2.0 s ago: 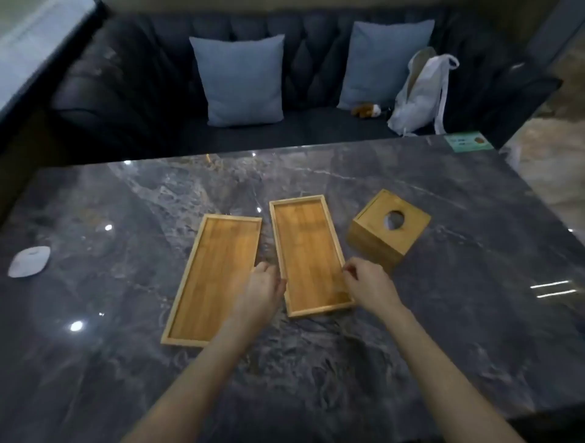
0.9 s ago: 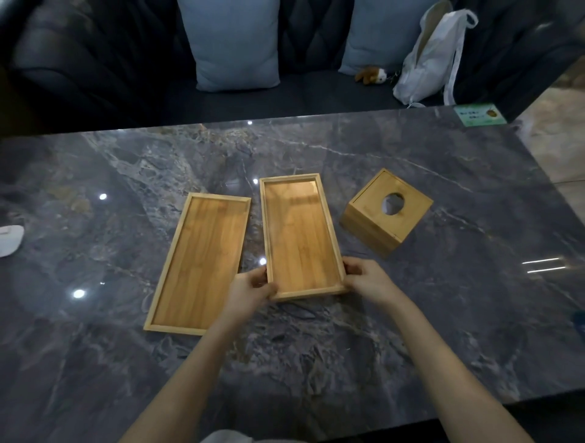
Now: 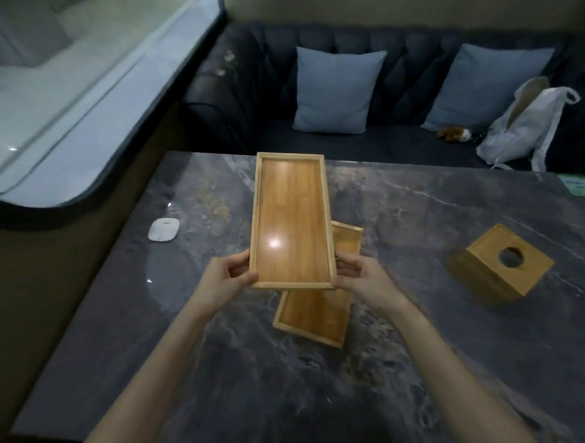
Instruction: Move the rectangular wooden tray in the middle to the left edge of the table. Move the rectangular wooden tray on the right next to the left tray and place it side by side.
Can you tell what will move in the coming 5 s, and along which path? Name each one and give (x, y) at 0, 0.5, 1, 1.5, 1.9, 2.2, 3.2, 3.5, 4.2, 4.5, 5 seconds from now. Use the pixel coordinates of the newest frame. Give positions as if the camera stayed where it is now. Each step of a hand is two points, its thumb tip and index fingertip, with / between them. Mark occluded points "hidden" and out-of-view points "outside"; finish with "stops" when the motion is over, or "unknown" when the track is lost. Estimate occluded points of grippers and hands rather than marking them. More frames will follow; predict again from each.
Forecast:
rectangular wooden tray: (292, 220) (164, 235) (142, 257) stops
rectangular wooden tray: (320, 297) (320, 297) (320, 297) (320, 297) (320, 297) (320, 297) (320, 297) (320, 297) (320, 297) (320, 297) (323, 277)
left hand: (257, 276)/(258, 249) (125, 290)/(129, 265) (104, 300)/(109, 283) (102, 297)/(108, 282) (100, 297)/(108, 289) (92, 295)/(98, 296) (86, 295)/(90, 270) (88, 295)/(94, 274) (111, 282)/(112, 284) (194, 256)/(189, 260) (289, 301)/(284, 279)
right hand: (328, 283)/(321, 252) (198, 291)/(194, 261) (168, 305)/(164, 287) (162, 302)/(157, 293) (158, 299)/(154, 289) (149, 302)/(146, 290) (151, 303)/(151, 293) (149, 303)/(158, 289) (167, 296)/(173, 300) (233, 287)/(235, 295) (347, 320)/(361, 305)

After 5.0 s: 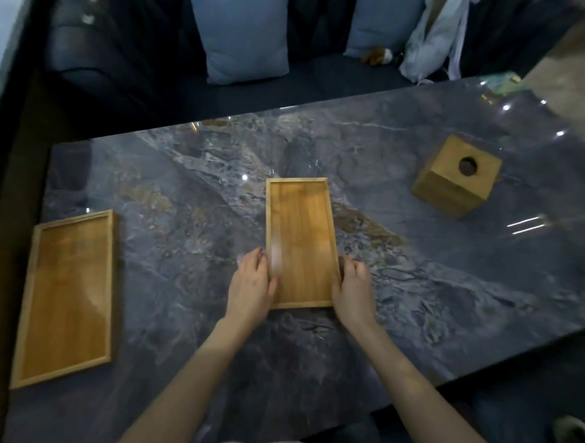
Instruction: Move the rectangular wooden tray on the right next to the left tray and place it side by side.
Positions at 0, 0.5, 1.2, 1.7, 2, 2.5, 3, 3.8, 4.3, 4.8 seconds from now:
rectangular wooden tray: (301, 241) (299, 240) (214, 246) (163, 271) stops
left hand: (274, 279)/(260, 258) (267, 279)/(265, 270) (179, 295)/(184, 279) (125, 323)/(137, 311) (120, 317)/(131, 308) (118, 329)/(124, 329) (126, 355)/(132, 344) (124, 370)/(113, 341) (122, 369)/(107, 338) (123, 361)/(107, 332)
right hand: (339, 277)/(347, 257) (332, 280)/(333, 264) (252, 284)/(252, 260) (199, 299)/(192, 284) (195, 298)/(189, 285) (197, 300)/(194, 293) (197, 302)/(196, 293) (192, 305)/(193, 299) (193, 304)/(194, 296) (189, 302)/(195, 292)

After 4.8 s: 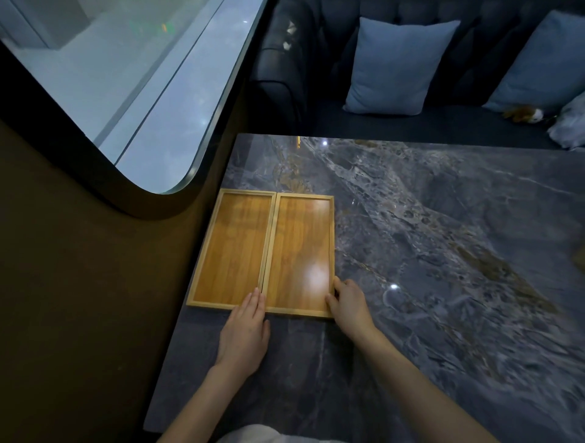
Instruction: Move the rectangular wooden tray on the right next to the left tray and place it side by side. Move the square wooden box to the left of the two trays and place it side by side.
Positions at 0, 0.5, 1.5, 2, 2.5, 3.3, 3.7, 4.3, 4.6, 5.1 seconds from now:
square wooden box with oval hole: outside outside outside outside outside (387, 257) (217, 332) (171, 380) (170, 371) (162, 361)
left hand: (268, 317)/(260, 288) (295, 264)/(286, 273) outside outside outside/(555, 204) (308, 254)/(285, 252) (178, 332)/(173, 323) (150, 390)/(141, 384) (154, 386)/(158, 384) (148, 376)/(156, 374)
right hand: (328, 289)/(330, 282) (356, 285)/(359, 287) outside outside outside (389, 238)/(389, 246) (260, 292)/(267, 292) (216, 339)/(224, 330) (217, 331)/(225, 323) (210, 319)/(218, 309)

